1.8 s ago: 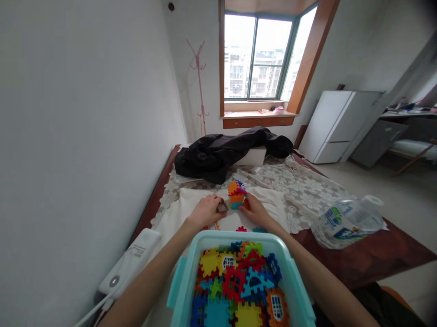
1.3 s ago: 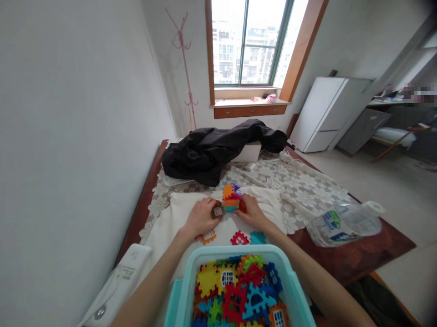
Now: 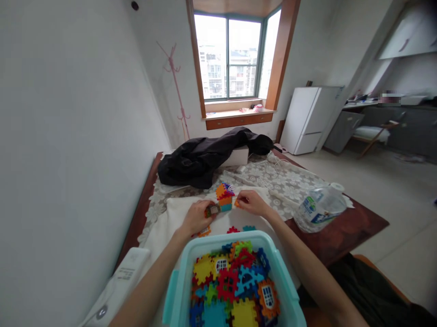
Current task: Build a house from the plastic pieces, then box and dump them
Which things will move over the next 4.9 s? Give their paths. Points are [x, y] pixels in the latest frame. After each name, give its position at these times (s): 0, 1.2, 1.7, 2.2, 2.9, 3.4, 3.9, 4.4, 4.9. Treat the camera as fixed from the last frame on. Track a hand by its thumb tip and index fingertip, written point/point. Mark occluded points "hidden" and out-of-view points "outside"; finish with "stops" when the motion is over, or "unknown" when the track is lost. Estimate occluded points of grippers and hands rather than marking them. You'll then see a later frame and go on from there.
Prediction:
lime green plastic piece: [241, 246] [234, 253] [234, 224] stops
left hand: [214, 216]/[217, 208] [216, 204]/[206, 188] [223, 204]/[216, 191] [225, 209]/[224, 196] [220, 206]/[217, 192] [221, 207]/[216, 198] [223, 210]/[223, 200] [229, 216]/[223, 194] [227, 215]/[228, 204]
right hand: [240, 202]/[239, 206] [238, 252]/[238, 253] [229, 217]/[234, 219] [232, 207]/[235, 188] [229, 210]/[231, 188] [227, 213]/[228, 194] unknown

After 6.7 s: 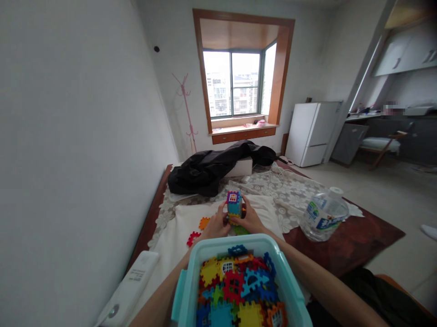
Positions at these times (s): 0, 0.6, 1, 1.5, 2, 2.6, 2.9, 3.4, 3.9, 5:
right hand: [231, 220]/[239, 195] [230, 219]/[239, 195] [232, 218]/[239, 196] [234, 222]/[238, 196] [231, 222]/[237, 197] [241, 207]/[239, 198] [246, 204]/[238, 204] unknown

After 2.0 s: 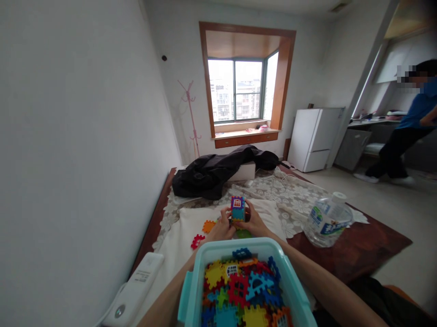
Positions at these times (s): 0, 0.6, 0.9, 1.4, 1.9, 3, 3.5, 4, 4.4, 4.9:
left hand: [234, 227]/[233, 211] [240, 230]/[237, 210] [242, 229]/[239, 212] [240, 227]/[243, 213] [237, 225]/[241, 209] unknown
right hand: [235, 225]/[240, 200] [245, 210]/[242, 201] [250, 207]/[242, 207] unknown

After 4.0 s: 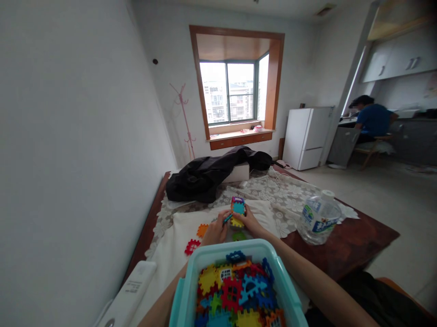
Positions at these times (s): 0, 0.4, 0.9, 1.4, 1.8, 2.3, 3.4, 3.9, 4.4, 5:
multicolored toy house: [238, 212] [236, 211] [230, 212] [223, 213] [218, 214] [220, 216] [218, 212] [219, 211] [218, 210] [222, 205]
red window piece: [231, 292] [231, 292] [231, 292] [231, 292] [231, 292] [231, 295] [221, 224] [223, 221] [224, 222] [226, 216]
teal square piece: [227, 218] [220, 215] hidden hidden hidden hidden hidden hidden [224, 230] [224, 230]
left hand: [226, 224]/[232, 210] [219, 219]/[223, 211] [228, 220]/[230, 214] [227, 220]/[218, 210] [224, 217]/[216, 209] [225, 218]/[218, 211] [213, 209]/[217, 208] [216, 216]/[217, 203] [222, 217]/[215, 203] [225, 220]/[218, 206]
right hand: [233, 214]/[237, 203] [234, 217]/[235, 201] [237, 218]/[232, 208] [234, 217]/[234, 217] [238, 225]/[244, 232] [236, 321]/[219, 292] [227, 231]/[218, 226] [226, 228]/[219, 217] [228, 221]/[229, 208] [228, 219]/[226, 209]

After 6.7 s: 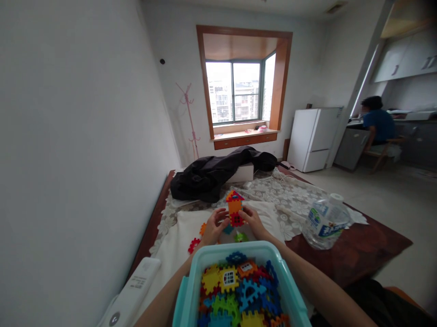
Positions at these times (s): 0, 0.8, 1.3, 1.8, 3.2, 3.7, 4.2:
multicolored toy house: [236, 208] [230, 217] [232, 214] [231, 213] [230, 205] stops
red window piece: [236, 219] [232, 230] [233, 226] [231, 225] [229, 215] [233, 217] [235, 209]
right hand: [237, 212]/[234, 209] [234, 218]/[232, 213] [236, 215]/[234, 208] [237, 215]/[235, 204] [237, 212]/[234, 206] [239, 210]/[237, 206] [233, 223]/[231, 212]

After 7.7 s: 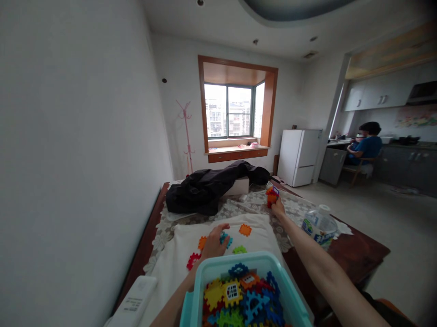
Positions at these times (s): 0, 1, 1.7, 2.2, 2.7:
orange square piece: [203, 243] [203, 243] [206, 239] [205, 247] [201, 252]
left hand: [227, 238]/[229, 225] [203, 236]/[204, 232] [207, 248]/[209, 233] [205, 247]/[211, 238] [207, 265]/[206, 240]
right hand: [273, 202]/[274, 195] [238, 234]/[232, 231] [230, 246]/[222, 240] [232, 248]/[224, 238] [229, 261]/[221, 240]

